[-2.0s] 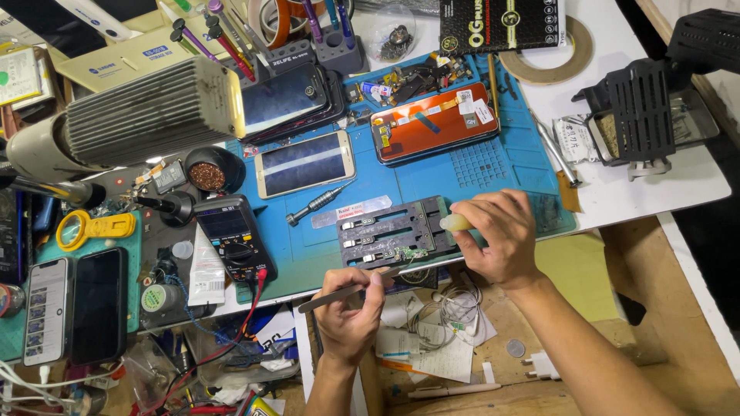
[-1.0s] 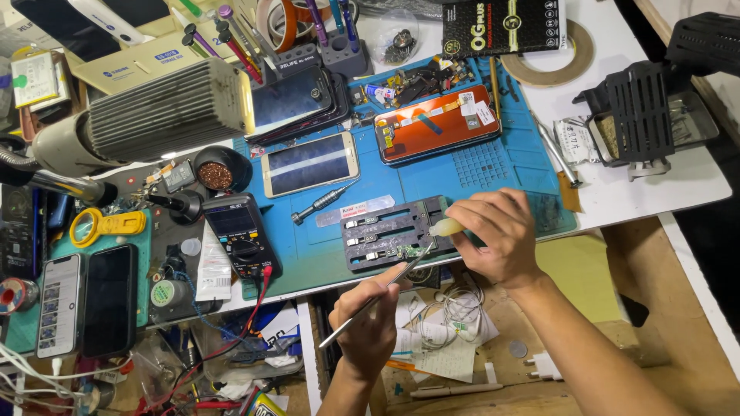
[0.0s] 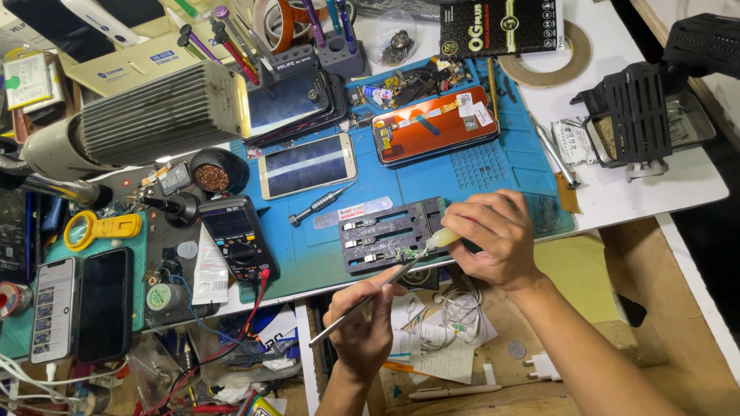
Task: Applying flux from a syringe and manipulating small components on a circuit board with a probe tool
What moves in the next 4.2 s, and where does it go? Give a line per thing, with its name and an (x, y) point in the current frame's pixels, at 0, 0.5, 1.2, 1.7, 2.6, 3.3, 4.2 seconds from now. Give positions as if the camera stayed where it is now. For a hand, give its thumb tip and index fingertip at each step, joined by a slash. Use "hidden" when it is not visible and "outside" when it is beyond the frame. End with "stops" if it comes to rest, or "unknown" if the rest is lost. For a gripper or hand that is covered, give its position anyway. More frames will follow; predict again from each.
metal tweezers: (364, 300) (362, 298) (356, 303) (375, 303) (372, 327) (410, 347) (491, 266)
flux syringe: (445, 237) (447, 238) (446, 238) (451, 232) (425, 293) (435, 307) (493, 263)
left hand: (389, 291)/(379, 291) (386, 291)/(376, 289) (383, 289)/(371, 291) (402, 282)/(391, 284) (395, 291)/(390, 301) (417, 333)/(407, 329) (367, 291)/(360, 287)
right hand: (451, 224)/(443, 221) (454, 230)/(444, 224) (456, 228)/(445, 223) (446, 224)/(449, 213) (398, 290)/(388, 270) (406, 316)/(400, 276) (455, 248)/(444, 241)

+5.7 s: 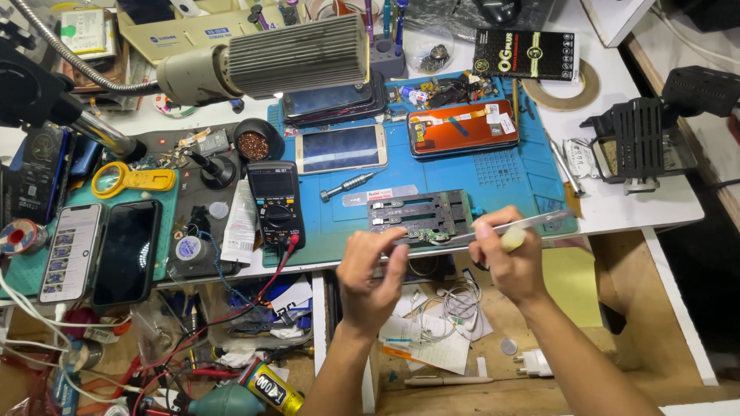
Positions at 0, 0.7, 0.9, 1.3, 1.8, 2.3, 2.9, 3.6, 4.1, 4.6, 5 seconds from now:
metal tweezers: (506, 229) (520, 230) (518, 231) (515, 232) (516, 232) (516, 233) (518, 229) (459, 269) (424, 283) (356, 239) (366, 224)
flux syringe: (512, 238) (527, 240) (524, 241) (523, 244) (522, 244) (523, 244) (528, 240) hidden hidden (547, 192) (523, 196)
left hand: (402, 249)/(406, 238) (371, 224)/(377, 214) (370, 223)/(376, 213) (370, 223)/(378, 214) (370, 224)/(377, 214) (370, 224)/(378, 215) (370, 224)/(378, 215) (431, 260)/(445, 247) (415, 257)/(429, 260) (312, 230)/(339, 230) (314, 228)/(337, 226)
right hand: (479, 223)/(475, 234) (496, 226)/(504, 222) (491, 225)/(502, 223) (490, 226)/(501, 223) (490, 227)/(500, 223) (490, 230)/(500, 227) (492, 227)/(500, 226) (443, 295)/(439, 299) (445, 283)/(426, 283) (540, 187)/(531, 177) (510, 196)/(512, 181)

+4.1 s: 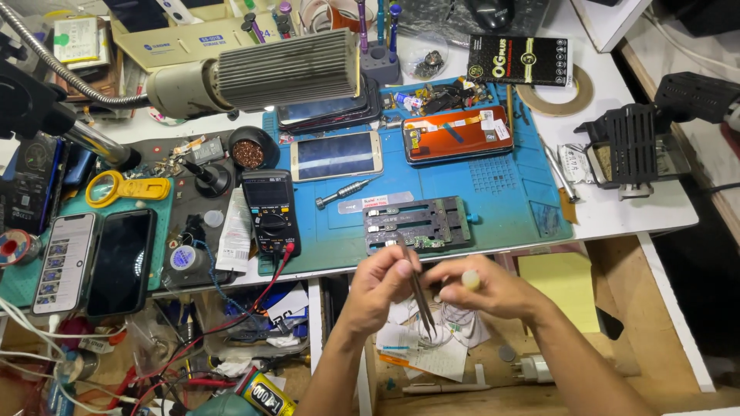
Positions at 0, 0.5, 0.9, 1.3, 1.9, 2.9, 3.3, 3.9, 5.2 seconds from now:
metal tweezers: (417, 289) (350, 245) (360, 230) (357, 232) (415, 253) (349, 240) (369, 218) (387, 202) (396, 201)
flux syringe: hidden (540, 196) (516, 200) (509, 198) stops
left hand: (409, 262)/(422, 266) (305, 237)/(332, 236) (307, 234)/(331, 231) (329, 236)/(348, 232) (390, 253)/(406, 251) (357, 243)/(365, 239) (394, 224)/(385, 219) (413, 215)/(403, 205) (414, 217)/(405, 205)
right hand: (438, 289)/(420, 288) (532, 192)/(524, 182) (503, 200)/(505, 185) (496, 211)/(547, 160) (441, 261)/(428, 246) (474, 236)/(474, 209) (477, 228)/(466, 212) stops

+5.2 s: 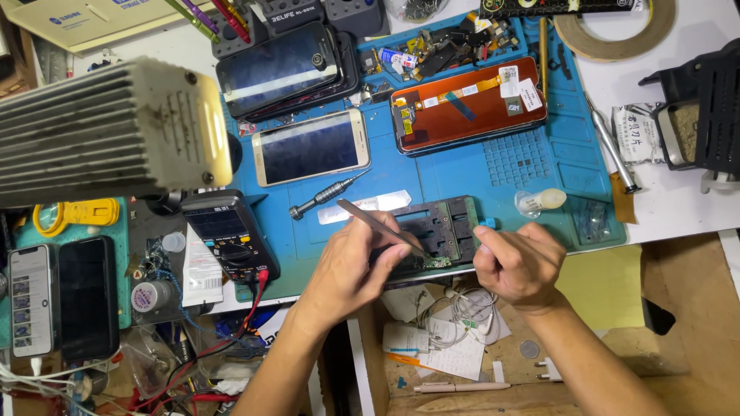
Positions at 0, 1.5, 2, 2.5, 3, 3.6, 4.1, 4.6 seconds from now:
metal tweezers: (383, 229) (389, 227) (384, 229) (372, 236) (340, 286) (405, 371) (434, 405) (509, 397)
left hand: (407, 250)/(395, 234) (409, 248)/(402, 230) (406, 251)/(397, 232) (401, 256)/(389, 244) (374, 296)/(361, 286) (422, 359)/(432, 345) (443, 413)/(454, 403) outside
right hand: (492, 241)/(480, 230) (491, 240)/(478, 229) (491, 240)/(478, 227) (490, 240)/(477, 227) (487, 236)/(479, 230) (502, 246)/(483, 239) (437, 386)/(418, 338) (460, 347)/(438, 329)

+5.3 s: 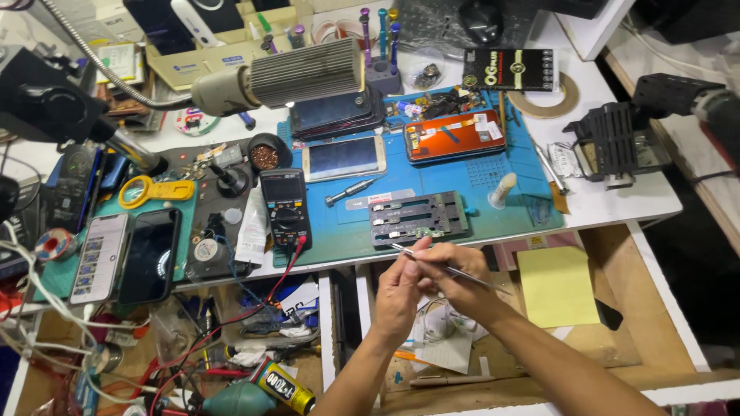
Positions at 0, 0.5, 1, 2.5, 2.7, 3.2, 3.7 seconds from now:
metal tweezers: (451, 269) (377, 258) (407, 258) (415, 253) (414, 253) (403, 248) (409, 248)
soldering iron with blue handle: (723, 116) (723, 116) (723, 116) outside outside (714, 204) outside
left hand: (417, 260)/(430, 240) (348, 243)/(362, 244) (409, 261)/(421, 253) (415, 264)/(428, 251) (413, 263)/(426, 250) (404, 261)/(408, 248) (410, 261)/(411, 249)
right hand: (417, 262)/(415, 260) (403, 314)/(391, 279) (726, 151)/outside outside outside outside/(732, 208) outside

